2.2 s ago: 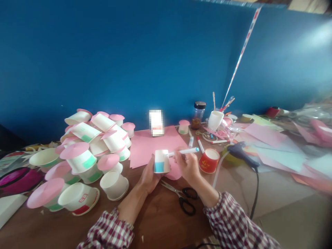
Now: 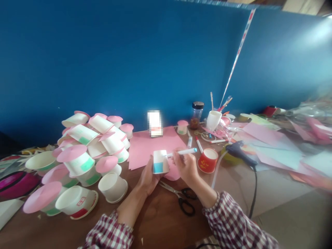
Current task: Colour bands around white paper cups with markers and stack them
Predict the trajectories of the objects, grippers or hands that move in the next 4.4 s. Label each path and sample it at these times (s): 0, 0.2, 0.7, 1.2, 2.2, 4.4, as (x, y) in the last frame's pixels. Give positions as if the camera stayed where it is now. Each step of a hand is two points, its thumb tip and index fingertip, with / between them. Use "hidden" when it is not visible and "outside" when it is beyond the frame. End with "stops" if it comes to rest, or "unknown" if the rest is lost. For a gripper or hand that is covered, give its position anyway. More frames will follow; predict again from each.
right hand: (175, 153)/(173, 155) (175, 152)/(173, 155) (174, 153)/(172, 155) (174, 153)/(171, 157) (174, 153)/(171, 156) (170, 156)/(167, 160)

